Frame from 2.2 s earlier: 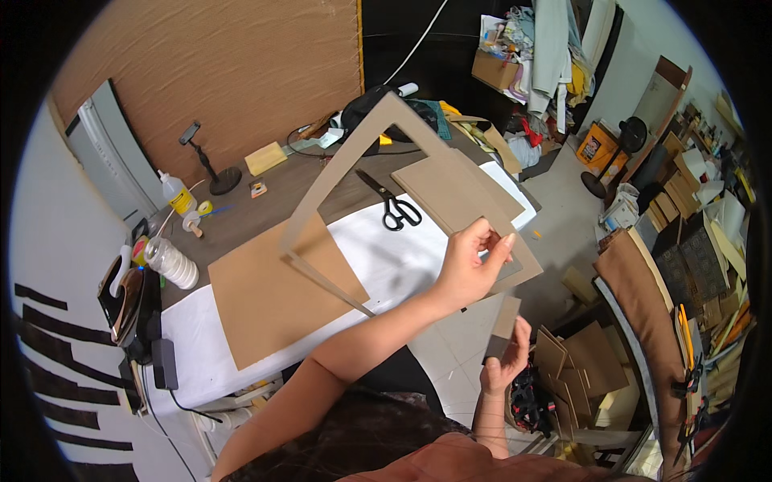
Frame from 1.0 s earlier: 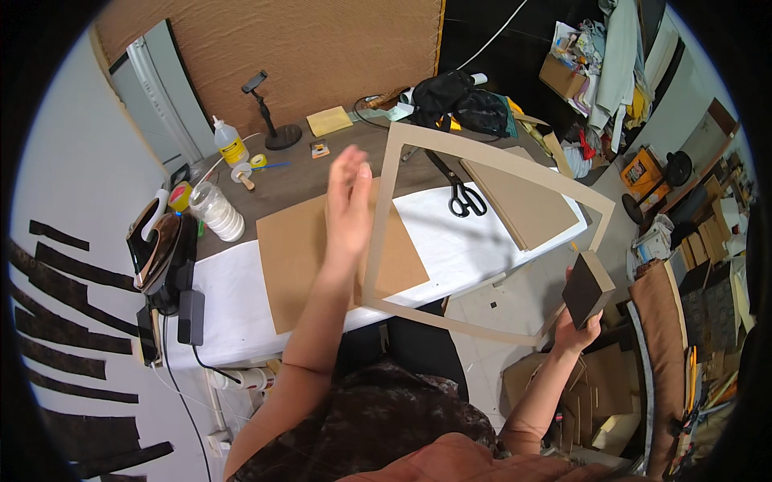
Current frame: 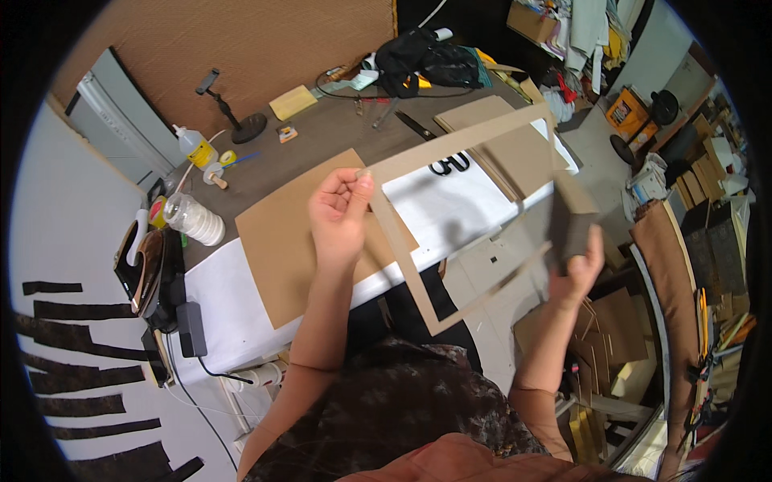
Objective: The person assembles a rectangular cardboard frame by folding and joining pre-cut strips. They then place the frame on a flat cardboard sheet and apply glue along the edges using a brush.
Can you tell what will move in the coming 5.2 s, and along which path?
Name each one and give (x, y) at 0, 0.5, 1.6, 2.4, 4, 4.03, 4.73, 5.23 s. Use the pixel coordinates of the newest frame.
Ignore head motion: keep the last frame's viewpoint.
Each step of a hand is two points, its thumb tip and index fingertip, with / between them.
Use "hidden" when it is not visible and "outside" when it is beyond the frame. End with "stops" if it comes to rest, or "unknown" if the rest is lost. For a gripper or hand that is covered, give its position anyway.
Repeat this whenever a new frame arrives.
rectangular cardboard frame: (470, 211) (444, 240) (454, 236) (523, 217) (382, 175) (391, 172) (504, 190) (512, 201)
dark sanding block: (571, 219) (409, 243) (422, 249) (563, 296) (466, 276) (466, 276) (456, 255) (473, 257)
left hand: (368, 177)/(370, 178) (367, 205)/(367, 216) (389, 211)/(386, 221) (389, 193)/(382, 201) (350, 284)/(342, 265) (350, 281)/(342, 261) (400, 235)/(411, 214) (428, 235)/(438, 216)
right hand: (573, 261)/(579, 212) (424, 253)/(413, 230) (431, 269)/(428, 234) (547, 351)/(572, 282) (474, 310)/(470, 265) (474, 310)/(471, 263) (474, 287)/(466, 235) (483, 283)/(480, 235)

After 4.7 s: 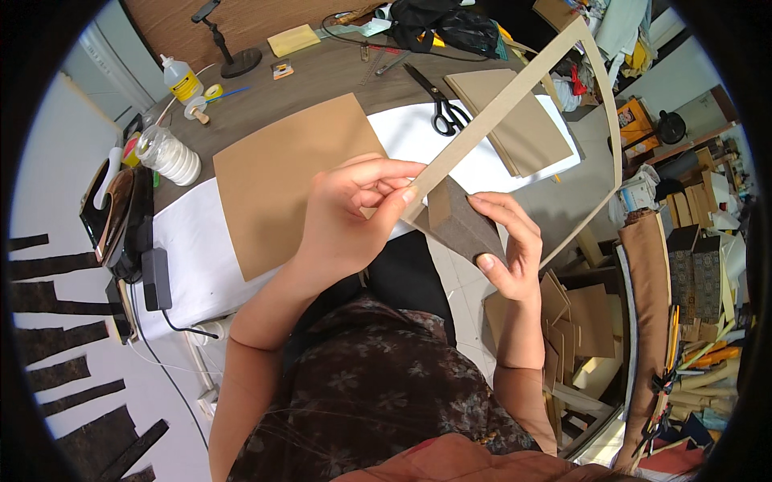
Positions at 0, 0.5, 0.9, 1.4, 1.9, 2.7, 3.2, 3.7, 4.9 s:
rectangular cardboard frame: (531, 163) (535, 176) (575, 208) (605, 251) (602, 259) (609, 210) (623, 234) (641, 264) (617, 250)
dark sanding block: (462, 222) (479, 227) (516, 239) (550, 257) (551, 262) (506, 345) (647, 297) (576, 243) (563, 246)
left hand: (407, 190)/(423, 168) (437, 195)/(451, 176) (491, 198)/(505, 186) (541, 215)/(555, 208) (542, 217)/(555, 211) (524, 192)/(533, 180) (552, 224)/(557, 208) (572, 177)/(558, 189) (567, 200)/(554, 211)
right hand: (477, 259)/(475, 202) (485, 257)/(489, 204) (519, 266)/(526, 221) (552, 280)/(560, 244) (554, 286)/(561, 247) (520, 377)/(530, 324) (635, 342)/(649, 275) (580, 280)/(597, 227) (561, 272)/(576, 231)

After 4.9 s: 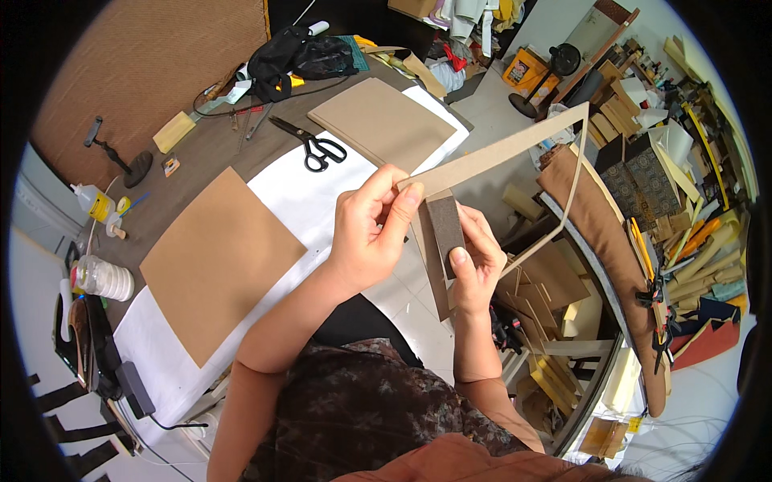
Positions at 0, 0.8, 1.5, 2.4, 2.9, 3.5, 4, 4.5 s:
rectangular cardboard frame: (497, 211) (514, 217) (510, 212) (508, 212) (477, 167) (447, 172) (469, 127) (465, 200)
dark sanding block: (444, 231) (464, 236) (459, 242) (467, 237) (541, 250) (529, 233) (466, 247) (413, 234)
left hand: (416, 189)/(410, 205) (438, 192)/(435, 207) (437, 197)/(433, 212) (427, 193)/(425, 206) (355, 164)/(362, 178) (307, 155)/(327, 156) (357, 207)/(362, 208) (378, 197)/(378, 210)
right hand: (450, 258)/(455, 210) (476, 261)/(477, 220) (464, 267)/(470, 223) (471, 261)/(476, 221) (521, 279)/(558, 248) (540, 264)/(531, 216) (487, 271)/(475, 230) (424, 266)/(434, 214)

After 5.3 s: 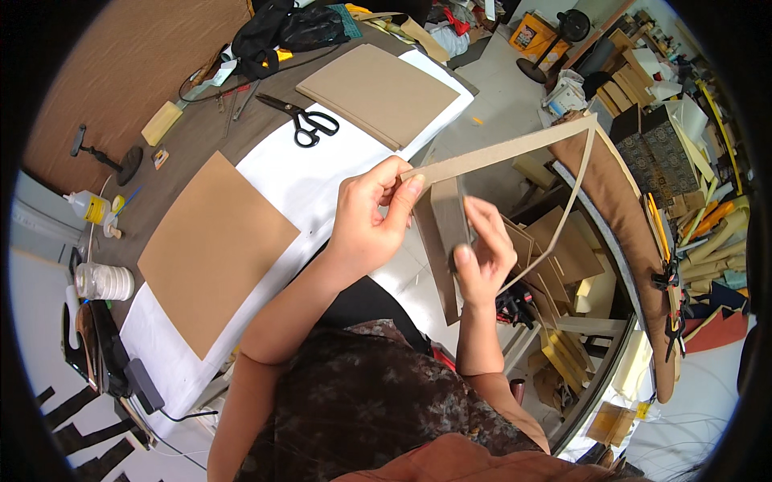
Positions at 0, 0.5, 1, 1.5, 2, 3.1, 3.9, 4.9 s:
rectangular cardboard frame: (507, 211) (508, 222) (506, 174) (492, 121) (526, 150) (488, 197) (504, 202) (468, 115)
dark sanding block: (450, 219) (451, 223) (501, 244) (459, 194) (447, 194) (429, 188) (433, 188) (473, 258)
left hand: (419, 180)/(415, 196) (421, 181)/(419, 197) (399, 173)/(404, 182) (399, 198)/(397, 191) (397, 200)/(393, 197) (376, 210)/(383, 216) (389, 214)/(392, 221) (380, 215)/(382, 211)
right hand: (452, 244)/(463, 199) (454, 244)/(464, 205) (508, 283)/(512, 228) (504, 197)/(449, 179) (489, 198)/(448, 177) (419, 214)/(444, 185) (421, 237)/(454, 188) (451, 302)/(488, 258)

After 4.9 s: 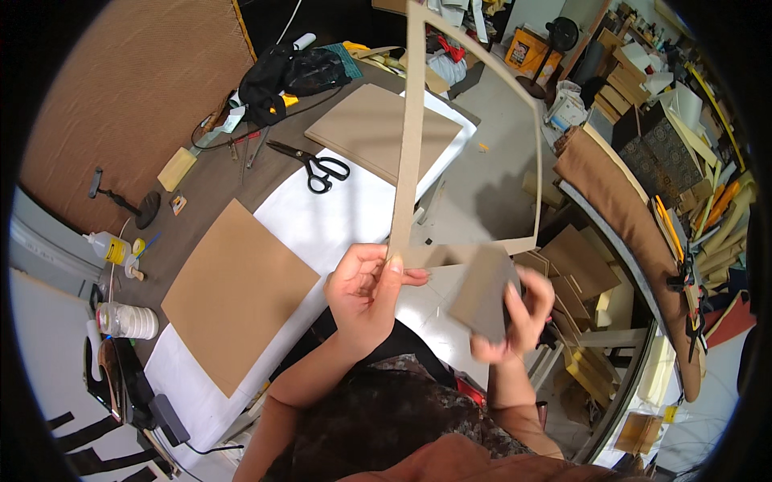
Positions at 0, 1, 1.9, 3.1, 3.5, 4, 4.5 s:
rectangular cardboard frame: (468, 157) (499, 176) (487, 211) (455, 208) (447, 219) (431, 253) (460, 247)
dark sanding block: (485, 293) (453, 258) (433, 237) (412, 216) (421, 249) (435, 204) (491, 175)
left hand: (394, 261)/(395, 257) (396, 265)/(397, 257) (366, 224)/(370, 217) (375, 215)/(372, 220) (373, 179)/(372, 181) (370, 212)/(388, 217) (360, 260)/(365, 267)
right hand: (467, 336)/(499, 292) (460, 285)/(471, 231) (449, 267)/(450, 228) (418, 254)/(426, 209) (454, 274)/(424, 231) (442, 237)/(442, 185) (489, 210)/(494, 170)

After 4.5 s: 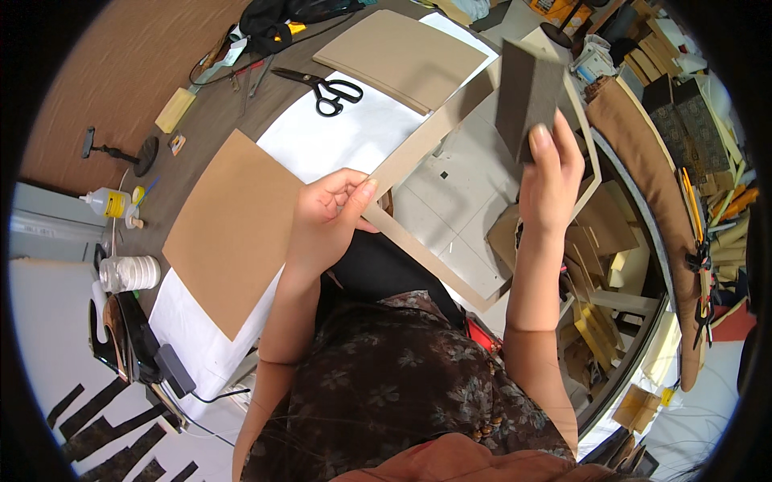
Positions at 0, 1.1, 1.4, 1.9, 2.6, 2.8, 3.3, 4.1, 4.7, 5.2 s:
rectangular cardboard frame: (489, 175) (524, 185) (536, 185) (529, 180) (532, 176) (535, 169) (558, 168) (521, 145) (537, 212) (550, 210)
dark sanding block: (527, 100) (471, 220) (479, 216) (471, 209) (474, 213) (478, 208) (551, 234) (503, 250) (480, 204) (484, 203)
left hand: (373, 184)/(379, 192) (447, 162)/(442, 172) (453, 161)/(447, 174) (452, 157)/(448, 170) (451, 156)/(444, 170) (447, 155)/(441, 169) (433, 166)/(434, 171) (422, 139)/(421, 123) (453, 148)/(450, 139) (458, 146)/(455, 140)
right hand: (524, 137)/(529, 96) (474, 259)/(483, 202) (480, 245)/(490, 194) (472, 239)/(488, 191) (474, 237)/(489, 189) (475, 233)/(491, 189) (557, 283)/(553, 198) (513, 294)/(499, 236) (475, 234)/(492, 187) (476, 229)/(499, 184)

